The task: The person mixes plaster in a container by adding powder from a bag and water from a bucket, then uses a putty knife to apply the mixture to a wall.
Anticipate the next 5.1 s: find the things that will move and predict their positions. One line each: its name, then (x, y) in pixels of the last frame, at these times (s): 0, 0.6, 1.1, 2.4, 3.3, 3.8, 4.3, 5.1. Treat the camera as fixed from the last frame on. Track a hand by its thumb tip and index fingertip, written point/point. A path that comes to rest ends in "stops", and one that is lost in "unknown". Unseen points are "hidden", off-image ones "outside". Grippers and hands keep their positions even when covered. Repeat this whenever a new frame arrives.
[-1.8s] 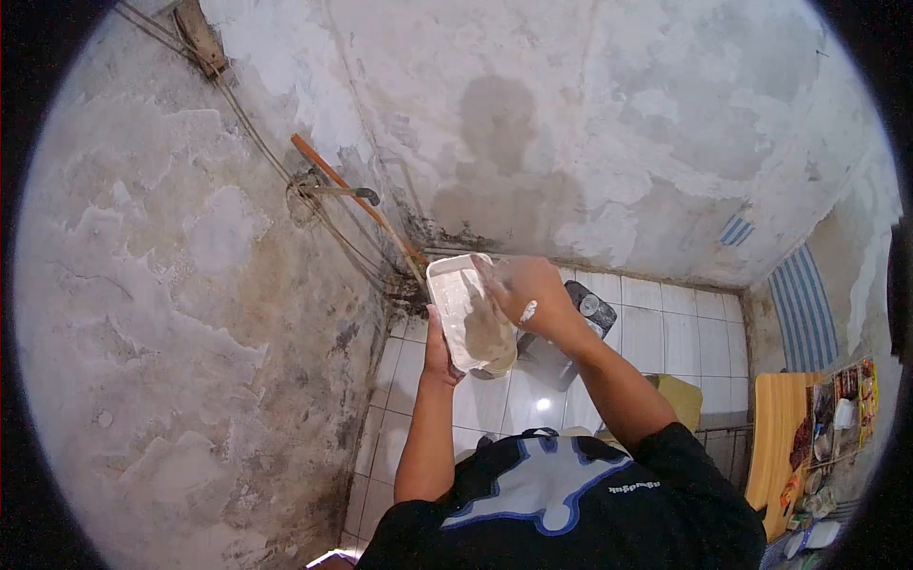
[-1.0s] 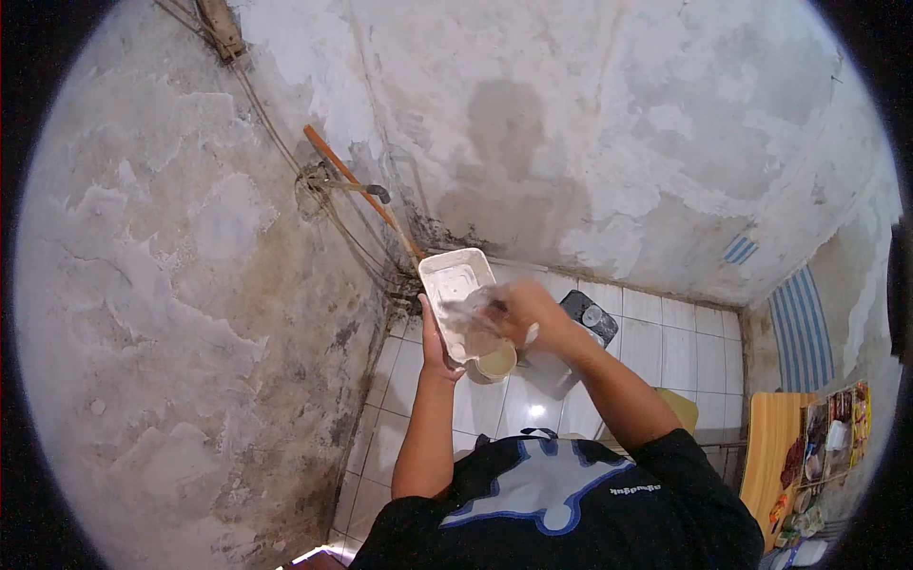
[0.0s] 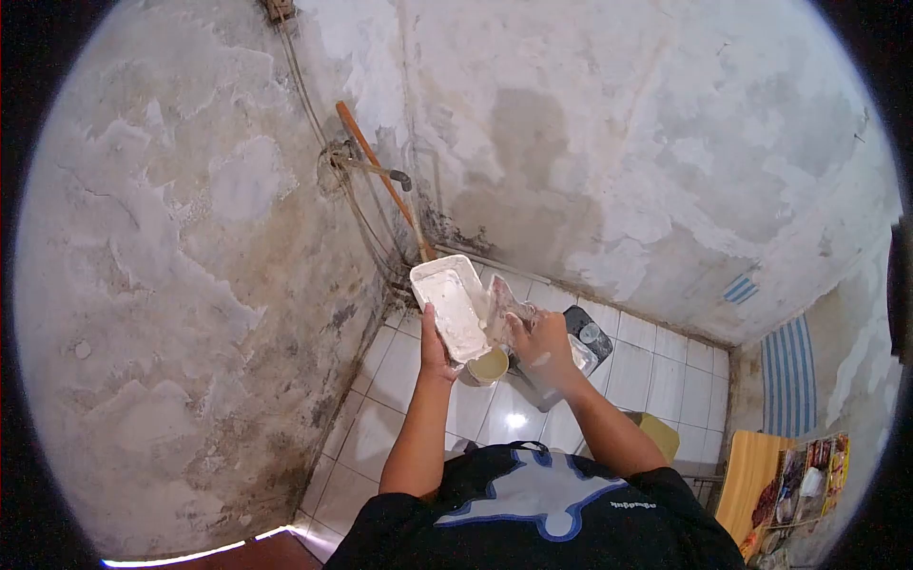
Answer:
white rectangular plaster container: (452, 306) (467, 318) (469, 324) (501, 335) (480, 321) (437, 346) stops
wide putty knife: (504, 311) (494, 301) (491, 320) (522, 332) (497, 321) (452, 344) stops
small clear plastic cup: hidden hidden hidden (583, 368) (550, 315) (495, 305) hidden hidden
left hand: (425, 303)/(450, 291) (435, 307)/(466, 293) (433, 314)/(465, 300) (480, 317)/(496, 320) (461, 307)/(473, 312) (418, 336)/(426, 341) stops
right hand: (509, 322)/(515, 316) (505, 314)/(511, 316) (508, 328)/(508, 321) (576, 368)/(581, 365) (550, 322)/(559, 318) (489, 311)/(494, 306) (483, 329)/(489, 322) (487, 334)/(491, 328)

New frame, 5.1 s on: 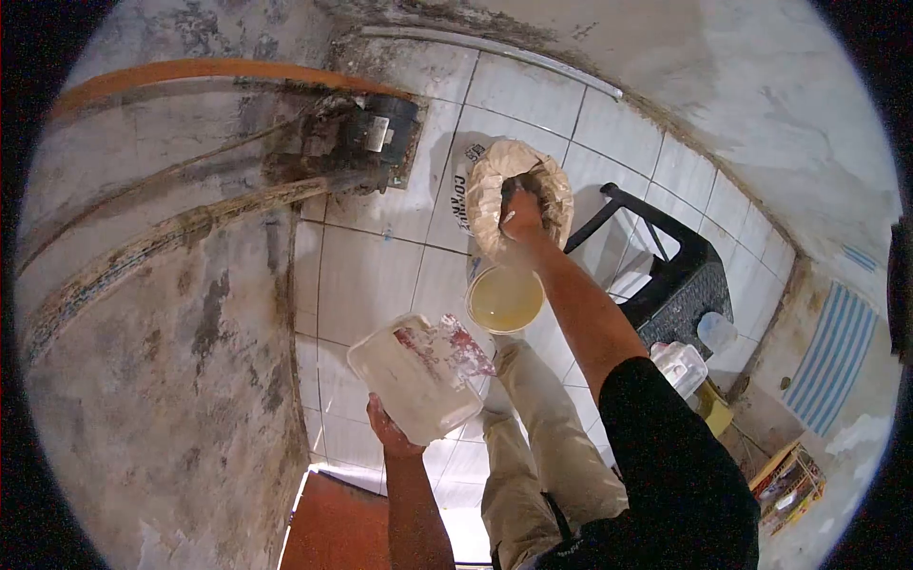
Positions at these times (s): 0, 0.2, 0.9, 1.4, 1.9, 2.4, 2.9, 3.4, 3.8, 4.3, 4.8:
white rectangular plaster container: (414, 380) (417, 376) (409, 397) (390, 566) hidden hidden hidden outside outside outside outside
wide putty knife: (448, 351) (451, 346) (449, 355) (418, 547) hidden hidden hidden outside outside (639, 564) outside
small clear plastic cup: hidden hidden (521, 200) (600, 472) hidden hidden hidden (767, 569) (674, 375) (671, 373) hidden
left hand: (364, 395)/(389, 366) (368, 390)/(393, 360) (353, 413)/(382, 376) outside/(355, 542) unknown
right hand: (502, 218)/(509, 199) (495, 200)/(502, 184) (510, 240)/(527, 205) (592, 492)/(658, 456) unknown

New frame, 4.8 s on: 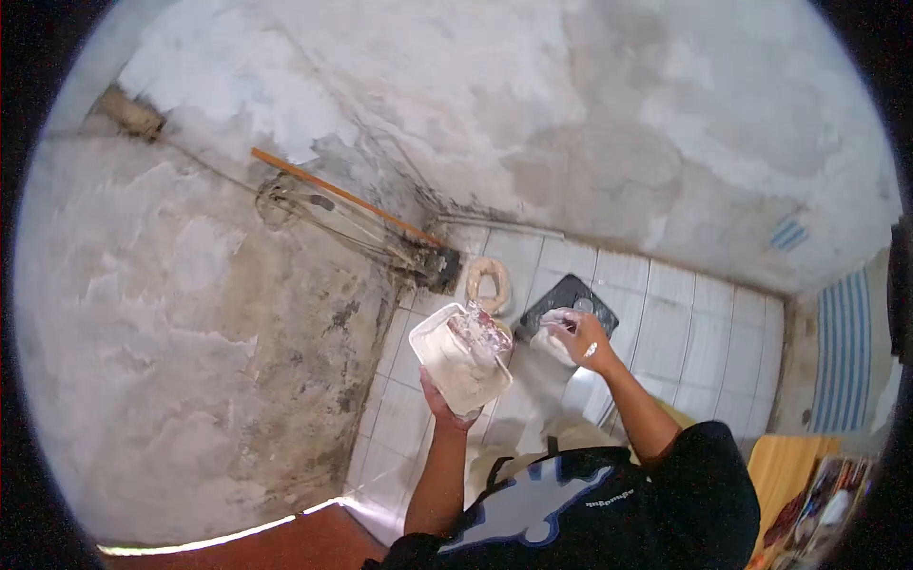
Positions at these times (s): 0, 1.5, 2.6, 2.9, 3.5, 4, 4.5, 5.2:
white rectangular plaster container: (459, 361) (276, 460) (276, 477) (274, 476) (273, 470) (273, 465) (271, 471) (276, 465)
wide putty knife: (481, 333) (251, 448) (251, 468) (268, 475) (258, 468) (268, 477) stops
left hand: (422, 368)/(450, 341) (260, 480)/(260, 445) (261, 498)/(257, 464) (262, 496)/(258, 463) unknown
right hand: (550, 329)/(548, 319) (260, 459)/(262, 441) (260, 476)/(262, 460) (277, 484)/(278, 467) (263, 471)/(272, 458) (275, 484)/(280, 470) stops

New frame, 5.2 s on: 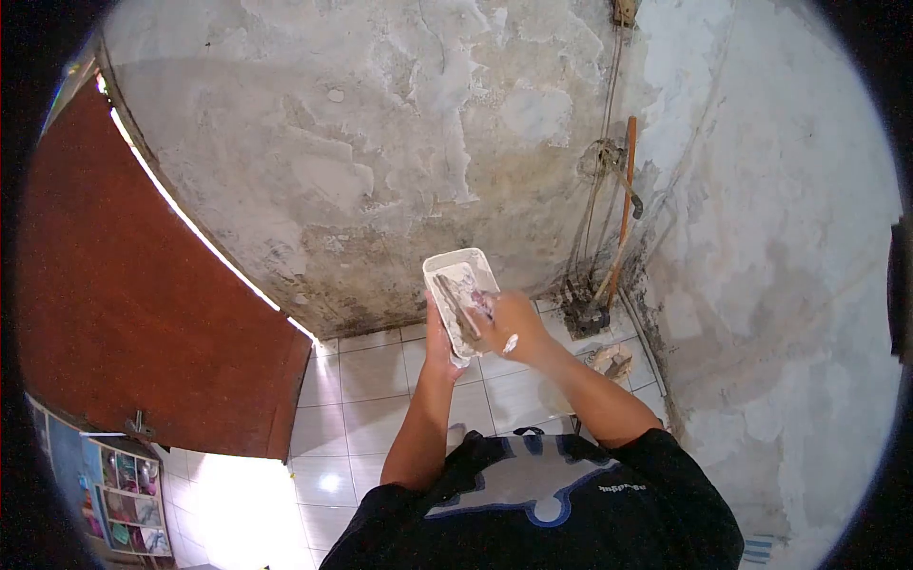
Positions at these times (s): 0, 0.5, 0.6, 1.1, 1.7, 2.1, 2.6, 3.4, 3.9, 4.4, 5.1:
white rectangular plaster container: (462, 302) (460, 300) (462, 303) (465, 299) (473, 304) (478, 303) (482, 306) (466, 302) (477, 305) (457, 288) (469, 313)
wide putty knife: (466, 302) (477, 300) (475, 301) (480, 290) (482, 298) (483, 310) (491, 295) (496, 287) (516, 278) (515, 279) (524, 251)
left hand: (429, 293)/(464, 279) (426, 293)/(462, 275) (430, 294)/(464, 277) (435, 292)/(465, 273) (440, 296)/(470, 278) (443, 295)/(475, 279) (446, 292)/(482, 278) (424, 293)/(463, 273) (434, 295)/(475, 274) (416, 291)/(449, 263) (421, 317)/(450, 285)
right hand: (471, 311)/(478, 306) (480, 311)/(493, 311) (478, 308)/(488, 308) (479, 308)/(489, 306) (481, 314)/(490, 317) (493, 330)/(495, 327) (505, 315)/(513, 309) (508, 295)/(515, 297) (532, 279)/(533, 278) (526, 283)/(524, 281) (533, 261)/(536, 254)

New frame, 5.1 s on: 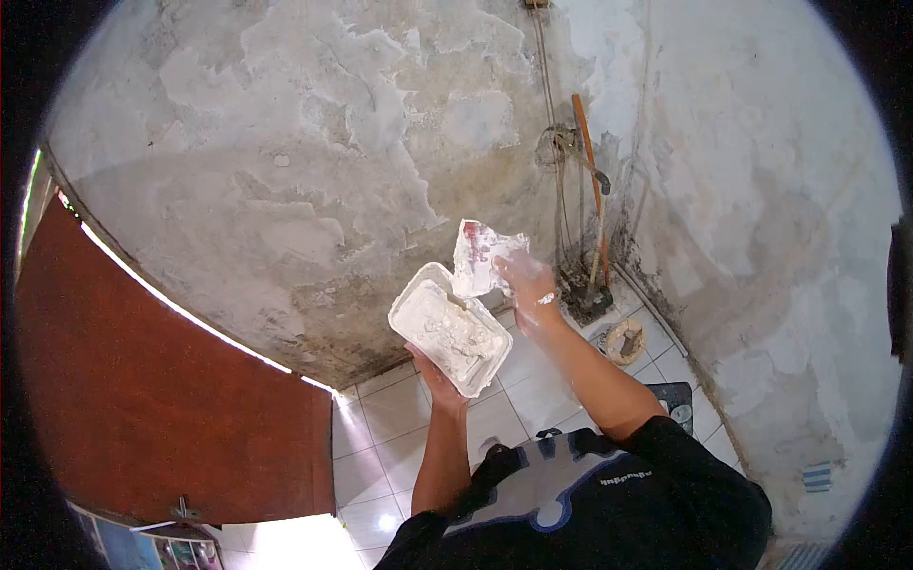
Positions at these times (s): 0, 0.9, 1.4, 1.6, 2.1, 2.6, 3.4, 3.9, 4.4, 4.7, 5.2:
white rectangular plaster container: (449, 331) (423, 314) (435, 318) (439, 315) (453, 304) (453, 303) (462, 308) (469, 310) (491, 316) (496, 312) (502, 301)
wide putty knife: (485, 258) (473, 337) (479, 357) (479, 357) (506, 280) (535, 253) (541, 283) (534, 294) (536, 256) (504, 249) (534, 271)
left hand: (403, 346)/(426, 309) (393, 323)/(416, 293) (399, 320)/(422, 296) (402, 318)/(426, 295) (417, 307)/(446, 279) (408, 308)/(435, 277) (430, 312)/(465, 287) (431, 316)/(458, 294) (451, 296)/(487, 282) (454, 294)/(488, 280) (462, 285)/(495, 271)
right hand: (496, 264)/(498, 257) (515, 353)/(492, 338) (526, 370)/(499, 354) (524, 366)/(497, 353) (519, 274)/(516, 273) (545, 260)/(543, 253) (560, 281)/(555, 273) (553, 293)/(551, 290) (539, 258)/(538, 229) (524, 269)/(508, 240) (529, 282)/(521, 250)

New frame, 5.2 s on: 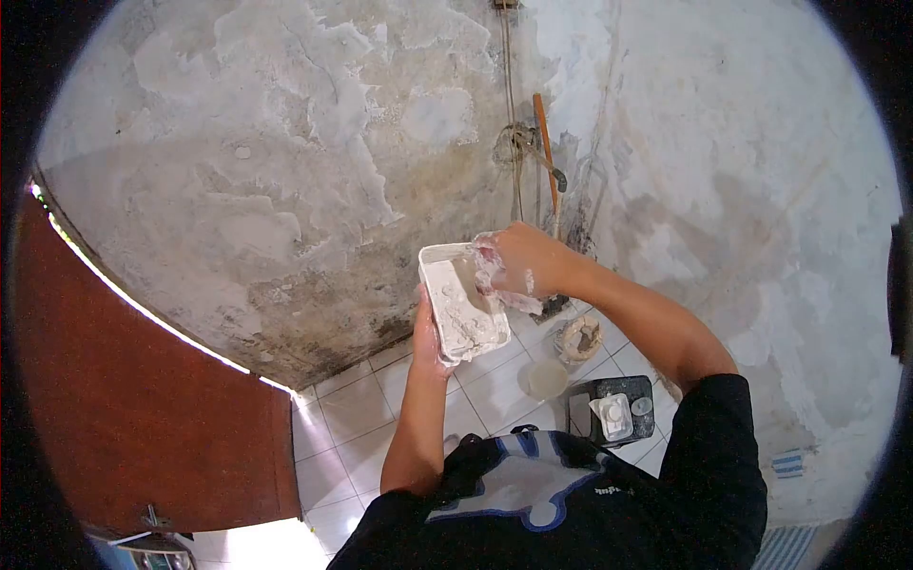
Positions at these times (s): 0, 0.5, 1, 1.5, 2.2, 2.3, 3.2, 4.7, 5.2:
white rectangular plaster container: (462, 302) (447, 292) (460, 288) (464, 297) (455, 290) (458, 290) (465, 278) (463, 272) hidden
wide putty knife: (495, 274) (501, 322) (506, 327) (507, 284) (505, 314) (509, 316) (529, 302) (554, 290) (543, 241)
left hand: (422, 287)/(455, 272) (414, 281)/(442, 264) (429, 279)/(451, 267) (427, 286)/(456, 270) (423, 285)/(448, 264) (427, 285)/(452, 266) (429, 279)/(457, 257) (423, 274)/(451, 251) unknown
right hand: (490, 285)/(482, 253) (502, 304)/(512, 303) (509, 311)/(502, 315) (529, 294)/(528, 277) (533, 348)/(517, 329) (542, 353)/(522, 332) (538, 324)/(543, 312) (568, 327)/(567, 313) (542, 251)/(552, 230)

